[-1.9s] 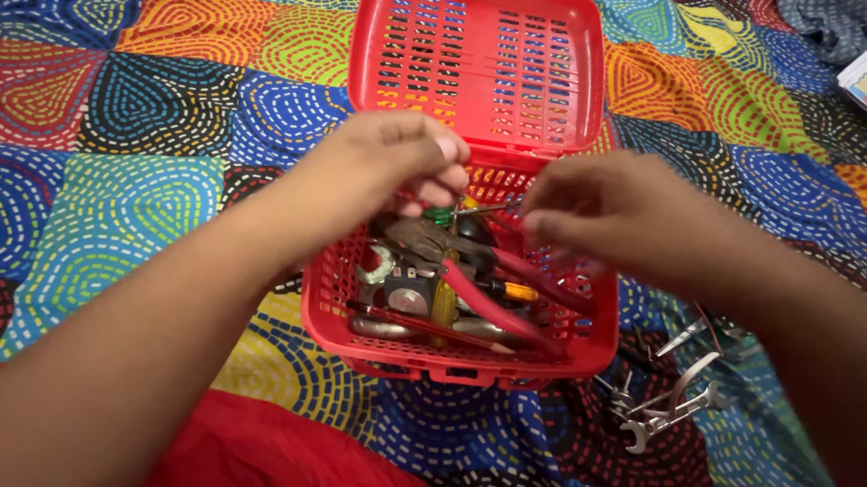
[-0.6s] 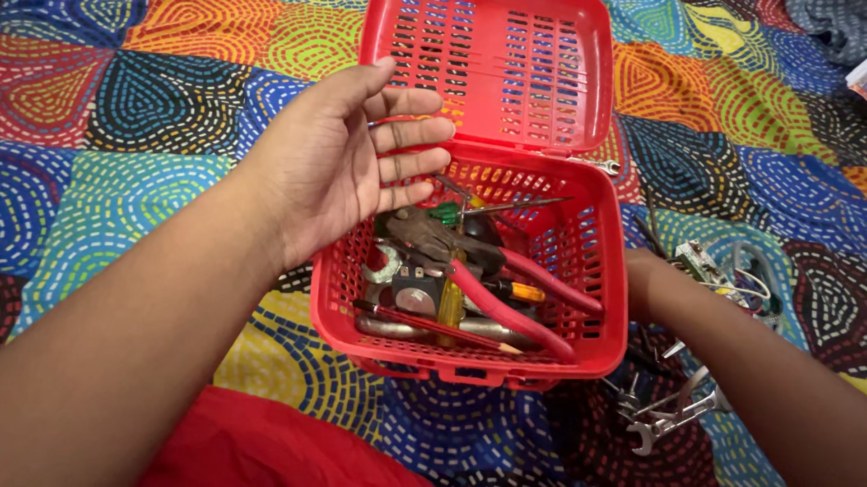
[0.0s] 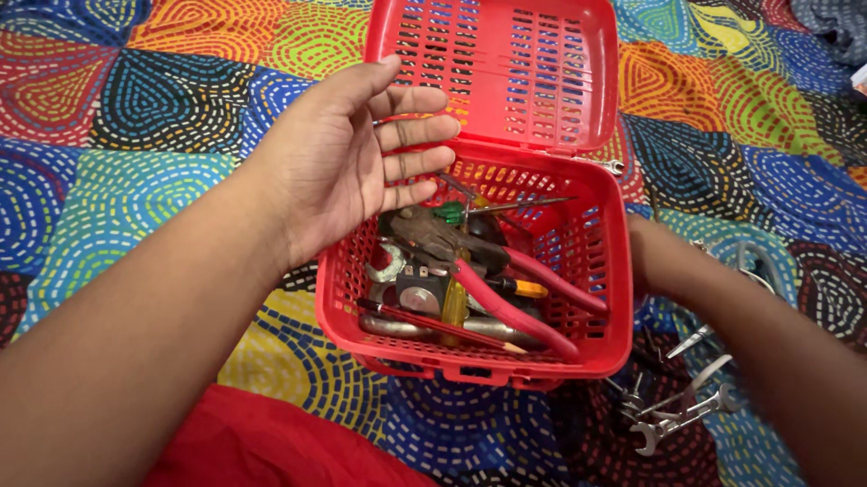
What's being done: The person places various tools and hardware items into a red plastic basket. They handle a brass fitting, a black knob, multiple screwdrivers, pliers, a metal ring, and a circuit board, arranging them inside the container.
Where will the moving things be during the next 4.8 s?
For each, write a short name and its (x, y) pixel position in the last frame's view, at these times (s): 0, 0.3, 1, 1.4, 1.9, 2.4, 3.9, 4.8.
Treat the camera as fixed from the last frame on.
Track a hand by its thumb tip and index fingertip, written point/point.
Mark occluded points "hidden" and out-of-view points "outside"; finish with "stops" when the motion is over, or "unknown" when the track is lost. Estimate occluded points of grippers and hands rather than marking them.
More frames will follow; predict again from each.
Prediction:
silver metal ring: hidden hidden (661, 169) (531, 210) (507, 210) (499, 216) (408, 235) (408, 235)
left hand: (384, 60)/(437, 102) (387, 62)/(440, 101) (390, 63)/(443, 105) (442, 115)/(478, 160) (465, 191)/(478, 186) (448, 181)/(473, 162) (441, 139)/(467, 152) (433, 129)/(459, 148)
right hand: (592, 280)/(579, 265) (605, 226)/(596, 243) (675, 143)/(628, 137) (569, 169)/(533, 166) (552, 168)/(495, 182) (525, 208)/(487, 195) (544, 180)/(491, 201) (613, 157)/(578, 181)

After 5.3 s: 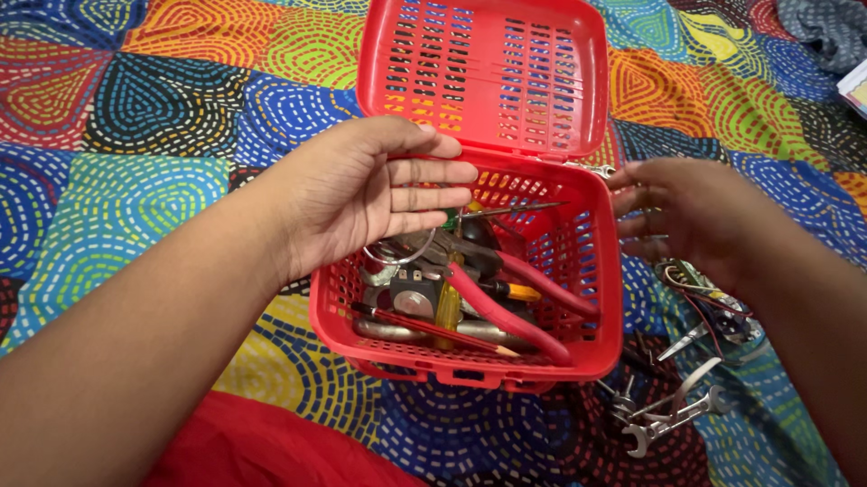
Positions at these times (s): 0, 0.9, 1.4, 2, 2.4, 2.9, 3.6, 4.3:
long rusty nail: hidden hidden hidden hidden hidden (637, 214) (515, 183) (485, 199)
left hand: (423, 133)/(449, 153) (425, 132)/(452, 152) (425, 132)/(454, 153) (428, 132)/(454, 153) (426, 133)/(452, 153) (426, 131)/(452, 154) (440, 146)/(463, 170) (449, 163)/(469, 184)
right hand: (635, 173)/(614, 190) (609, 267)/(623, 220) (587, 292)/(595, 258) (596, 275)/(604, 251) (619, 228)/(608, 217) (627, 168)/(613, 159) (576, 168)/(561, 159) (540, 191)/(519, 181)

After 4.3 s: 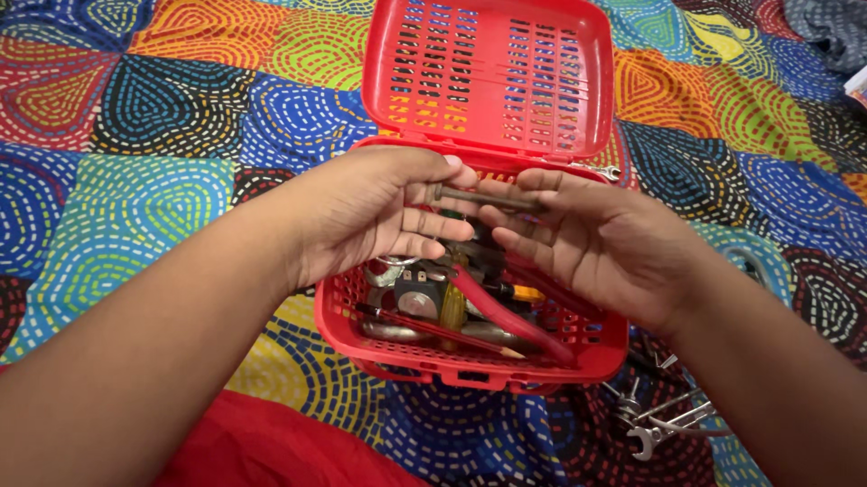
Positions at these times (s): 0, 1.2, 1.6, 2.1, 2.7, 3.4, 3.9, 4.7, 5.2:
long rusty nail: (488, 200) (459, 209) (470, 220) (478, 242) (444, 256) stops
left hand: (453, 164)/(472, 185) (442, 146)/(468, 196) (436, 142)/(466, 192) (404, 115)/(454, 160) (414, 115)/(455, 160) (412, 123)/(453, 160) stops
right hand: (544, 192)/(522, 182) (545, 166)/(489, 196) (540, 172)/(492, 196) (531, 182)/(487, 201) (538, 181)/(496, 201) (615, 155)/(588, 192) (646, 240)/(647, 249) (640, 279)/(644, 265) (635, 266)/(647, 253)

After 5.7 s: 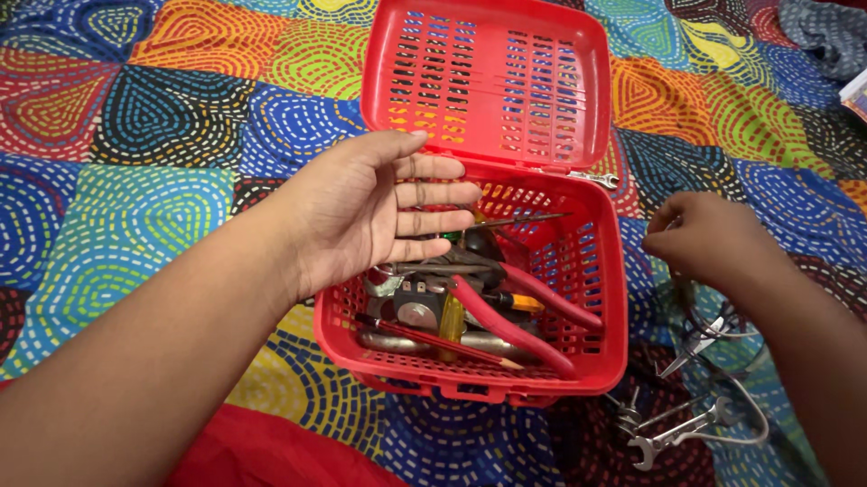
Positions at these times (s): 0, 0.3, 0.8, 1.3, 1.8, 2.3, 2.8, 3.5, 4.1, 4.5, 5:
green circuit board with wires: (680, 281) (668, 265) (693, 267) (702, 254) (652, 230) (559, 223) (509, 226) (503, 214) (514, 211) (508, 211) (492, 194)
left hand: (415, 133)/(452, 170) (417, 132)/(453, 169) (421, 134)/(455, 171) (426, 136)/(459, 175) (437, 140)/(466, 179) (480, 176)/(507, 202) (495, 243)/(513, 221) (486, 216)/(505, 210) (494, 216)/(513, 200) (486, 210)/(504, 196) (466, 199)/(489, 182)
right hand: (651, 248)/(659, 241) (668, 225)/(657, 220) (690, 196)/(677, 194) (709, 168)/(699, 146) (703, 133)/(688, 126) (623, 141)/(605, 143) (598, 145)/(564, 162) (537, 309)/(523, 216) (577, 267)/(545, 229) (593, 301)/(601, 286) (590, 283)/(608, 286)

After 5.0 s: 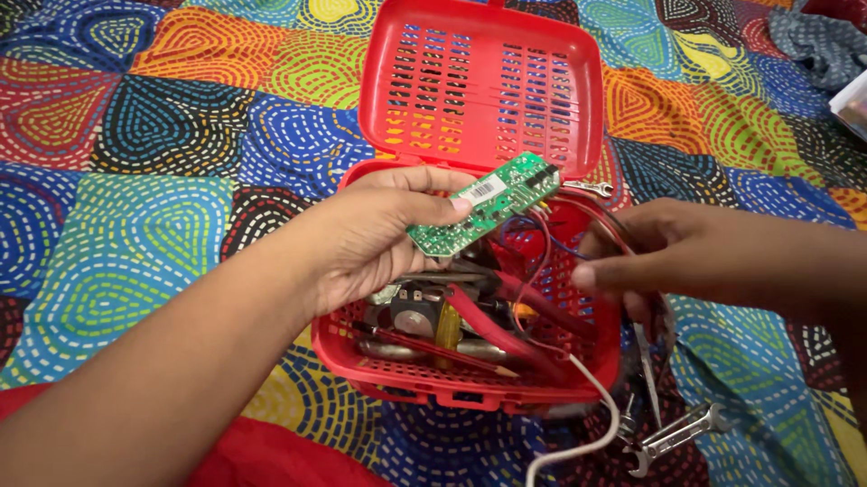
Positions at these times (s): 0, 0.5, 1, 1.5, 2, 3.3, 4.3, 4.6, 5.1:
green circuit board with wires: (485, 204) (474, 195) (472, 195) (468, 200) (468, 194) (425, 219) stops
left hand: (462, 208)/(484, 191) (450, 198)/(474, 185) (448, 194)/(469, 185) (453, 189)/(471, 198) (467, 252)/(431, 253) (442, 276)/(397, 200) (417, 286)/(438, 279) (413, 272)/(437, 275) (411, 276)/(436, 277)
right hand: (584, 290)/(603, 292) (619, 319)/(627, 316) (534, 335)/(518, 343) (533, 317)/(545, 328) (454, 306)/(489, 333) (461, 314)/(448, 284) (572, 311)/(606, 294) (600, 316)/(623, 324) (566, 197)/(573, 247)

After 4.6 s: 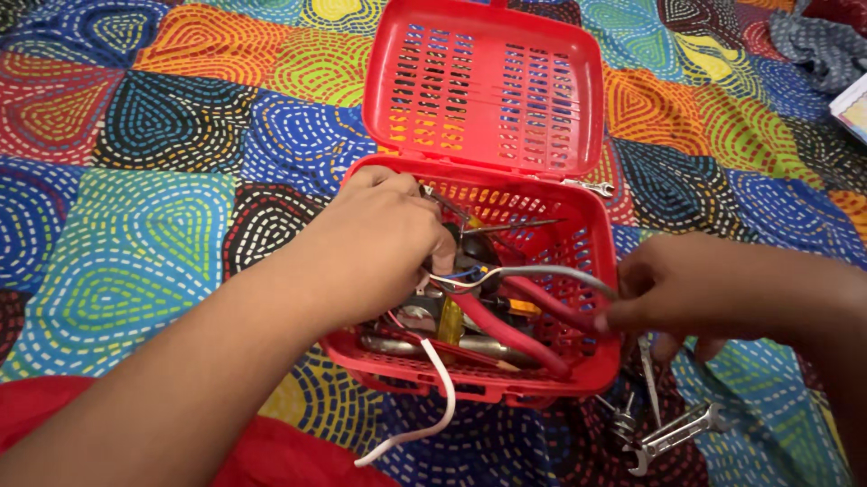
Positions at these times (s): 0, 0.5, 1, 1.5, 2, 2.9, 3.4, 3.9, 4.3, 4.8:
green circuit board with wires: (431, 216) (435, 217) (432, 226) (421, 213) (424, 211) (445, 242) (438, 241) (440, 240) stops
left hand: (418, 268)/(442, 272) (415, 272)/(440, 273) (422, 285)/(459, 238) (456, 311)/(477, 229) (449, 304)/(472, 229) (474, 276)/(472, 254) (459, 298)/(459, 270) (460, 297)/(461, 269) (461, 293)/(456, 270) (459, 279)/(469, 232)
right hand: (603, 313)/(626, 322) (571, 194)/(577, 245) (539, 257)/(545, 239) (557, 306)/(535, 283) (535, 374)/(547, 359) (511, 326)/(525, 305) (415, 442)/(383, 416) (388, 395)/(347, 373) (441, 359)/(445, 341) (515, 231)/(527, 267)

